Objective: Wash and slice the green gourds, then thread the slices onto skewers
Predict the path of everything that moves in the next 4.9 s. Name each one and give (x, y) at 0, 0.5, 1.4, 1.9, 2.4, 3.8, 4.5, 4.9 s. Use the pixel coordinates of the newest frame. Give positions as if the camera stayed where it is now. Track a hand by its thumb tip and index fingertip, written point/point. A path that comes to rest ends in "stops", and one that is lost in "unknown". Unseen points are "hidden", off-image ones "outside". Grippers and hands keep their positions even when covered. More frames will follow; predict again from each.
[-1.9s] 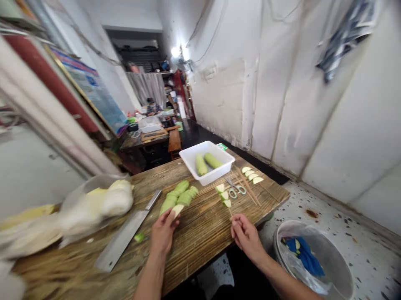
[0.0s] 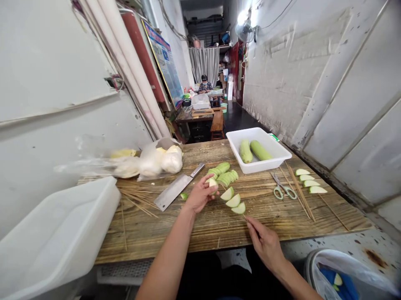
skewer of green gourd slices: (235, 203) (241, 202) (240, 211) (238, 203) (233, 202) (234, 205) (228, 209) (230, 210)
half-moon gourd slice: (212, 183) (215, 187) (221, 195) (211, 195) stops
left hand: (218, 188)/(215, 176) (219, 187)/(216, 183) (220, 188)/(221, 186) (221, 193)/(225, 191) (238, 204)/(236, 204) (228, 198)/(233, 196) (222, 191)/(222, 191) (224, 192)/(223, 193)
right hand: (250, 228)/(244, 217) (256, 227)/(247, 219) (255, 238)/(246, 231) (246, 229)/(240, 224) (237, 224)/(231, 225) (240, 224)/(231, 227) (235, 228)/(228, 228) (236, 228)/(229, 227)

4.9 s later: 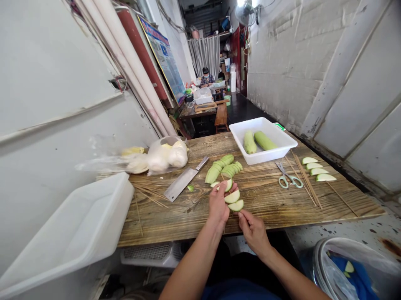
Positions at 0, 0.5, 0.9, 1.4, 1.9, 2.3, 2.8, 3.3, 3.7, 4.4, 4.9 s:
skewer of green gourd slices: (233, 198) (249, 192) (245, 198) (234, 209) (235, 207) (234, 207) (235, 206) (233, 205) (232, 203) (239, 191) (227, 200)
half-moon gourd slice: (215, 185) (219, 185) (218, 188) (216, 181) (218, 181) (218, 180) (220, 180) (220, 182) (222, 183) (230, 176) (217, 185)
left hand: (227, 181)/(226, 183) (219, 187)/(221, 179) (218, 191)/(218, 184) (215, 182)/(213, 179) (214, 181)/(215, 179) (214, 180)/(215, 178) (217, 181)/(216, 178) (218, 182)/(217, 179) (218, 184)/(218, 180) (221, 187)/(225, 183) (225, 184)/(224, 182)
right hand: (240, 215)/(233, 214) (254, 210)/(249, 209) (253, 215)/(247, 215) (244, 225)/(238, 226) (244, 222)/(238, 223) (244, 222)/(237, 223) (244, 222)/(237, 223) (242, 220)/(235, 221) (241, 219)/(235, 220) (246, 210)/(239, 211) (238, 215)/(233, 220)

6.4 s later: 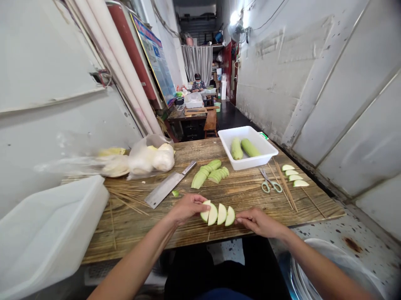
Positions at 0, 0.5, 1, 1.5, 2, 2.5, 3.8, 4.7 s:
skewer of green gourd slices: (222, 215) (228, 218) (250, 205) (219, 222) (217, 224) (218, 221) (226, 198) (275, 192)
half-moon gourd slice: (206, 210) (204, 203) (202, 197) (200, 191) (198, 192) (200, 191) (219, 182) (266, 175)
right hand: (238, 220)/(238, 230) (245, 228)/(241, 231) (266, 218)/(262, 225) (231, 240)/(227, 247) (229, 243)/(223, 245) (230, 240)/(225, 246) (233, 221)/(226, 219) (286, 220)/(279, 213)

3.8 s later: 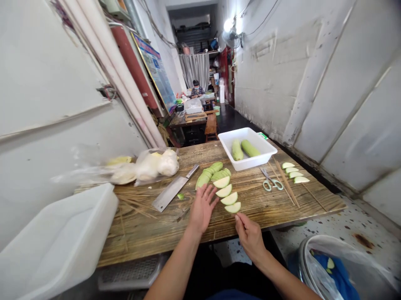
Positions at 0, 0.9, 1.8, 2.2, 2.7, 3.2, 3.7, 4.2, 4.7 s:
skewer of green gourd slices: (229, 197) (275, 188) (295, 171) stops
half-moon gourd slice: (222, 182) (265, 173) hidden hidden hidden hidden hidden hidden hidden
left hand: (201, 186)/(211, 184) (216, 203)/(212, 196) (216, 207)/(212, 202) (214, 208)/(214, 203) stops
right hand: (236, 218)/(230, 216) (287, 214)/(280, 209) (302, 189)/(304, 189) (286, 190)/(290, 192) (289, 186)/(293, 193) (274, 196)/(277, 203) (309, 195)/(319, 198) unknown

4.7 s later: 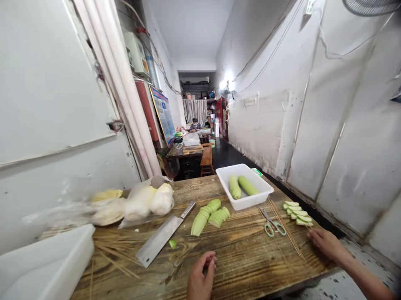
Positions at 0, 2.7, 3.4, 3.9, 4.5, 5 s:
thin bamboo skewer: hidden hidden (283, 214) (276, 227) (229, 260) (227, 274)
half-moon gourd slice: hidden hidden (219, 224) (218, 223) (208, 237) (207, 239)
left hand: (215, 261)/(215, 254) (161, 266)/(162, 264) (224, 226)/(219, 215) (220, 226)/(217, 223) (207, 232)/(210, 229) (207, 232)/(207, 228)
right hand: (311, 228)/(311, 240) (241, 237)/(243, 241) (288, 233)/(290, 235) (281, 244)/(276, 246) (241, 283)/(232, 275) outside/(231, 288)

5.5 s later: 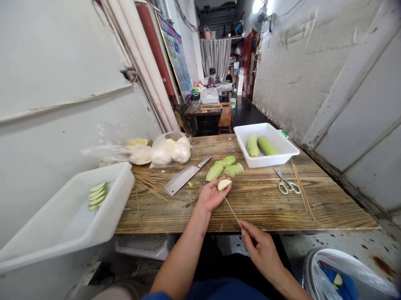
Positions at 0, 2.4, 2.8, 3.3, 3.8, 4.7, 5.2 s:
thin bamboo skewer: (235, 216) (229, 208) (229, 215) stops
half-moon gourd slice: (224, 184) (214, 187) (218, 188) (218, 189) (219, 190) (223, 191) (225, 191)
left hand: (219, 180)/(224, 176) (211, 185)/(216, 183) (213, 185)/(219, 184) (214, 185)/(219, 184) (215, 186)/(220, 185) (221, 188)/(225, 188) (223, 188)/(226, 187)
right hand: (245, 232)/(237, 222) (236, 224)/(235, 216) (236, 230)/(230, 222) (235, 227)/(229, 220) (236, 227)/(230, 220) (234, 226)/(228, 220) (234, 223)/(226, 220)

